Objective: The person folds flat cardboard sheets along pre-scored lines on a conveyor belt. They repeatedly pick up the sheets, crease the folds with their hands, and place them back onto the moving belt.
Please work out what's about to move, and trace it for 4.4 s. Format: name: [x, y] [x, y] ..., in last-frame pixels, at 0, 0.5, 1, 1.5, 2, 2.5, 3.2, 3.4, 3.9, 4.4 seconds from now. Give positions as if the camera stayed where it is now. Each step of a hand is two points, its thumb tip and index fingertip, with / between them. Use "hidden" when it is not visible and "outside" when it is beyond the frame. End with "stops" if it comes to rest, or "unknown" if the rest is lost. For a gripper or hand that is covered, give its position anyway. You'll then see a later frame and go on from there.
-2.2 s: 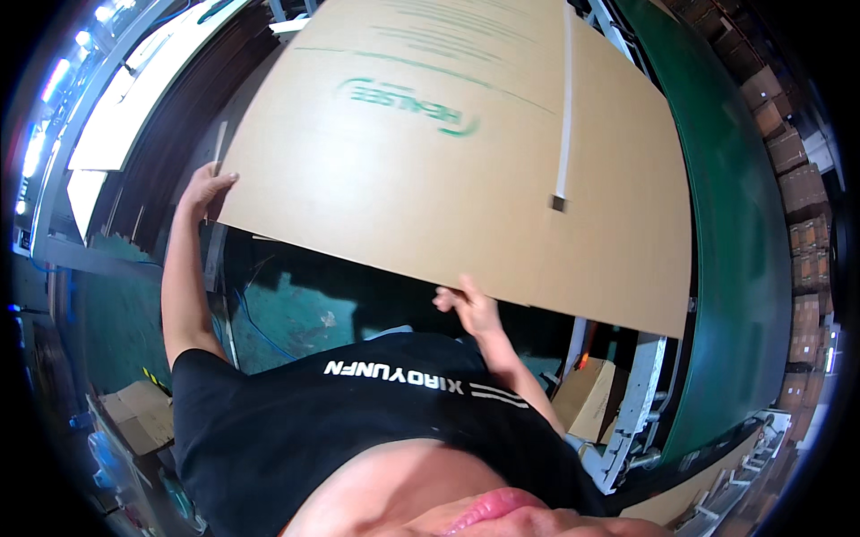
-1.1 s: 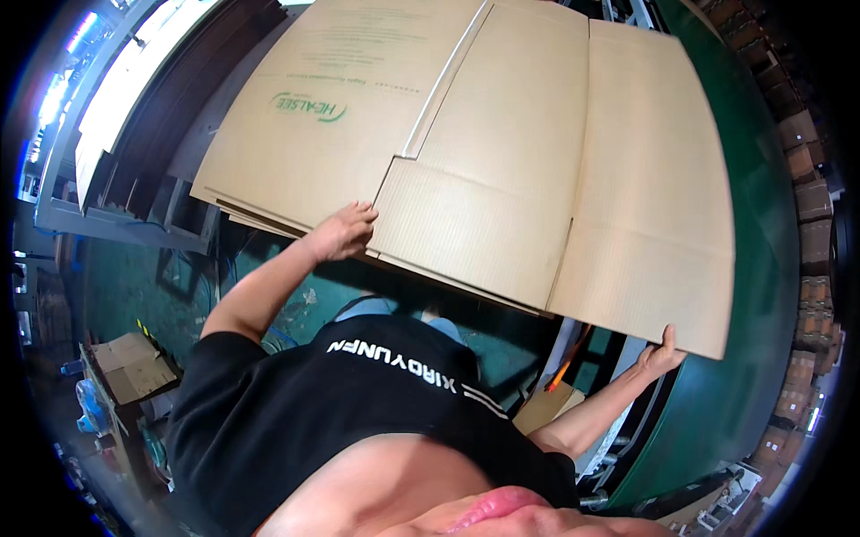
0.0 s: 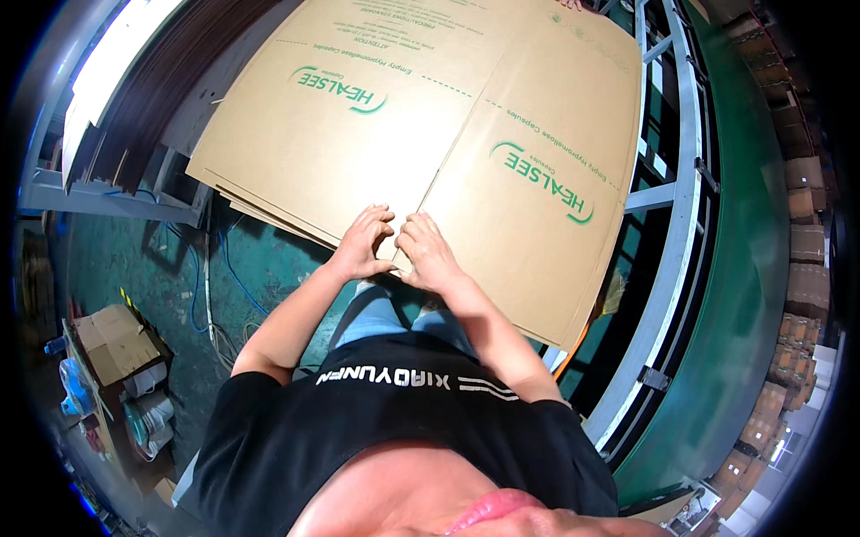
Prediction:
printed cardboard box sheet: [437, 148] [437, 171] [427, 144] [434, 137] [418, 146] [388, 143] [413, 144] [408, 145] [392, 150] [411, 154]
left hand: [393, 263]/[391, 230] [401, 270]/[397, 233] [397, 270]/[415, 234] [392, 272]/[411, 228] [393, 275]/[403, 258] [412, 283]/[415, 274] [431, 290]/[433, 286] [422, 280]/[425, 275] [414, 290]/[415, 286] [399, 280]/[410, 259]
right hand: [403, 267]/[401, 244] [408, 274]/[408, 257] [410, 275]/[414, 243] [405, 278]/[406, 240] [393, 302]/[382, 288] [427, 297]/[445, 276] [484, 259]/[513, 258] [485, 255]/[513, 254] [475, 258]/[502, 251] [483, 326]/[521, 317]

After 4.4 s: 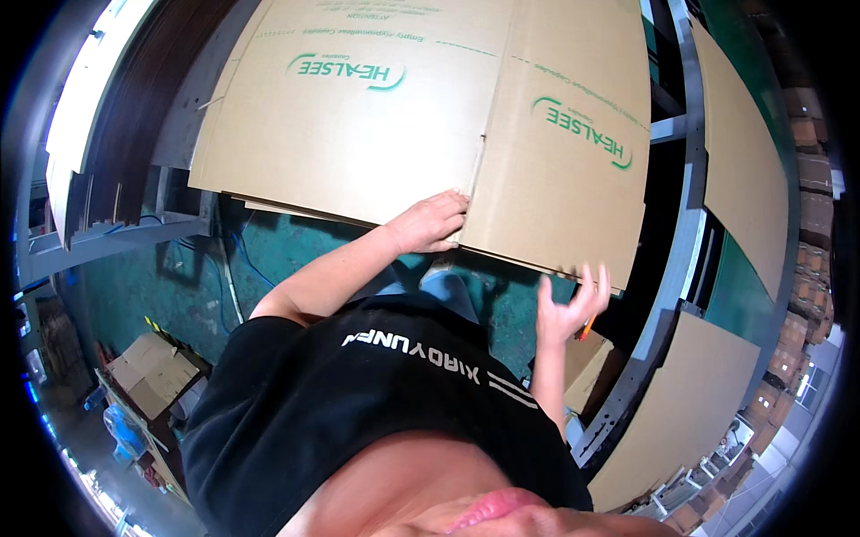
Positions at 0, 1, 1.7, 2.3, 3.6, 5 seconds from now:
printed cardboard box sheet: [443, 114] [483, 88] [483, 90] [519, 93] [554, 104] [554, 104]
printed cardboard box sheet: hidden [754, 429] [754, 429] [754, 429] [686, 369] [765, 330]
left hand: [455, 244]/[464, 221] [442, 244]/[459, 215] [441, 241]/[441, 215] [438, 243]/[458, 204] [437, 210]/[442, 187] [682, 310]/[684, 300]
right hand: [546, 279]/[583, 267] [523, 198]/[548, 172] [453, 208]/[455, 208] [547, 214]/[553, 208] [583, 476]/[575, 484] [688, 339]/[702, 353]

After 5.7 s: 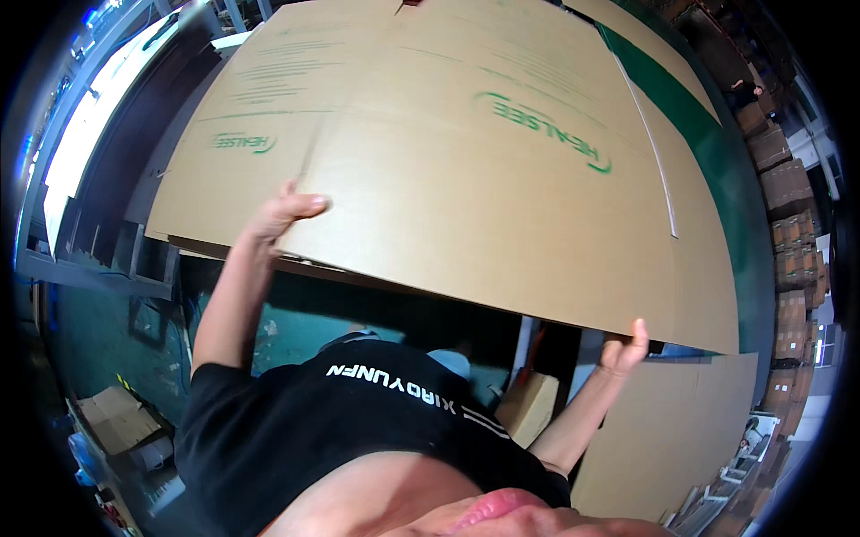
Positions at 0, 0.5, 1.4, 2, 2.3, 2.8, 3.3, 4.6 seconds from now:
printed cardboard box sheet: [504, 168] [346, 168] [371, 194] [284, 181] [296, 172] [324, 161] [328, 181] [343, 146]
left hand: [321, 199]/[311, 174] [155, 208]/[147, 200] [308, 276]/[321, 245] [320, 269]/[326, 241] [319, 270]/[325, 235] [300, 272]/[316, 243] [301, 282]/[314, 281] [318, 271]/[331, 238]
right hand: [635, 318]/[635, 298] [282, 291]/[282, 298] [662, 284]/[672, 278] [348, 256]/[335, 235] [360, 277]/[347, 249] [532, 181]/[530, 190] [546, 184]/[549, 212] [505, 181]/[514, 188]

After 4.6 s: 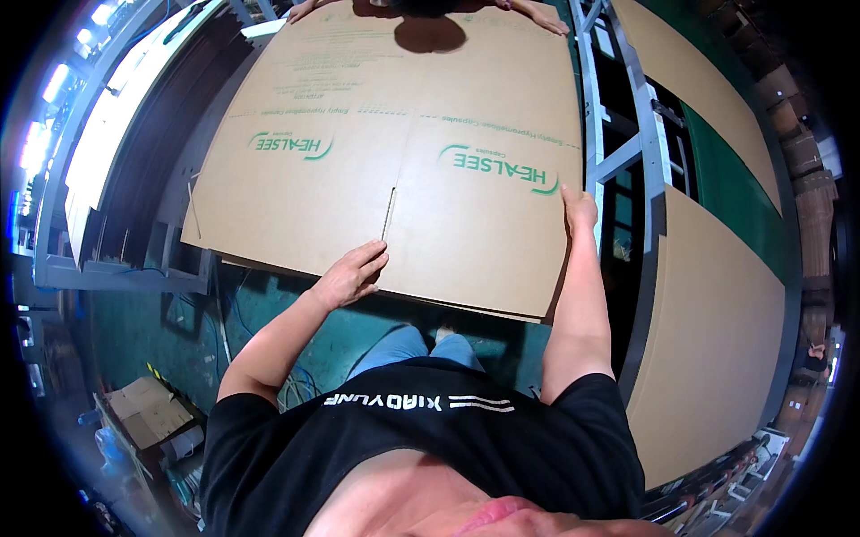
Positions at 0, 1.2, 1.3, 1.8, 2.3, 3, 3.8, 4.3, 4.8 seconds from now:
printed cardboard box sheet: [396, 154] [454, 145] [454, 145] [454, 145] [454, 145] [454, 145] hidden hidden hidden
printed cardboard box sheet: [705, 336] [702, 314] [704, 314] [765, 321] [730, 275] [751, 244] [509, 204] [462, 232] [468, 269]
left hand: [374, 288]/[389, 255] [348, 269]/[351, 248] [360, 261]/[359, 246] [633, 263]/[626, 258] [658, 275]/[653, 275] [715, 225]/[708, 222] [181, 230]/[190, 216] [377, 352]/[387, 315] [366, 357]/[378, 340]
right hand: [564, 189]/[571, 196] [619, 435]/[615, 443] [622, 436]/[617, 437] [766, 269]/[758, 252] [726, 341]/[727, 363] [742, 296]/[741, 293] [378, 355]/[368, 352] [528, 373]/[516, 366] [692, 385]/[699, 378]

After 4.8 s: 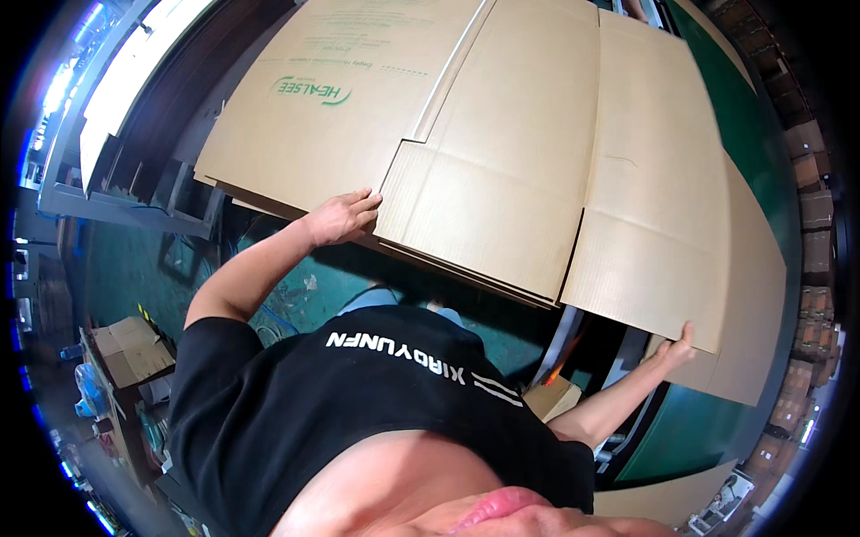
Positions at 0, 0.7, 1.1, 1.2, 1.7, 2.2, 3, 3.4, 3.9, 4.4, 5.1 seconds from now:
printed cardboard box sheet: [464, 148] [377, 128] [388, 100] [399, 116] [397, 129] [392, 122] [403, 88] [464, 106] [504, 126] stops
printed cardboard box sheet: [665, 497] [665, 497] [665, 497] [665, 497] [665, 497] [665, 497] [665, 497] [665, 497] [693, 353] [776, 376] [736, 344]
left hand: [359, 230]/[374, 211] [374, 228]/[380, 207] [352, 220]/[362, 180] [351, 220]/[362, 180] [370, 212]/[377, 190] [388, 227]/[386, 216] [381, 225]/[393, 203] [372, 224]/[388, 205] [343, 214]/[357, 188] [383, 224]/[383, 206] [611, 325]/[613, 314]
right hand: [687, 318]/[694, 316] [418, 227]/[417, 214] [514, 196]/[539, 186] [559, 191]/[585, 201] [576, 198]/[595, 214] [570, 197]/[585, 193] [557, 210]/[575, 200] [542, 201]/[561, 192] [587, 472]/[584, 479] [652, 321]/[649, 314] [668, 418]/[673, 429]

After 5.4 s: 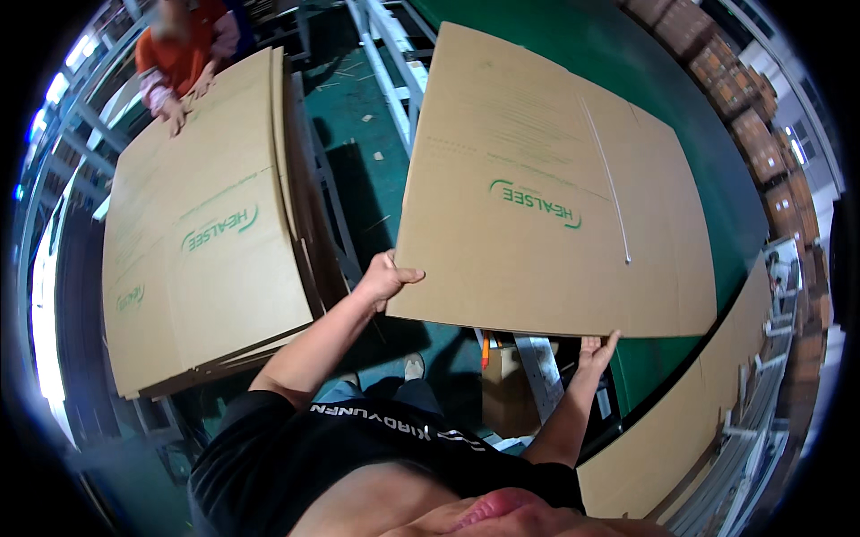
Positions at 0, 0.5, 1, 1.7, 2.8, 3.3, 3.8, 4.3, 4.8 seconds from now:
printed cardboard box sheet: [551, 201] [269, 243] [190, 246] [212, 225] [153, 295] [141, 274] [170, 257] [187, 241] [192, 242]
left hand: [426, 276]/[424, 259] [143, 345]/[152, 312] [100, 383]/[91, 375] [200, 370]/[197, 361] [207, 369]/[197, 354] [205, 370]/[192, 342] [206, 370]/[195, 342] [212, 370]/[206, 348] [211, 367]/[209, 351]
right hand: [616, 333]/[607, 328] [496, 330]/[500, 301] [187, 408]/[189, 402] [473, 246]/[481, 244] [226, 356]/[202, 339] [207, 368]/[191, 350] [302, 210]/[319, 196] [330, 180]/[345, 194] [324, 181]/[340, 196]

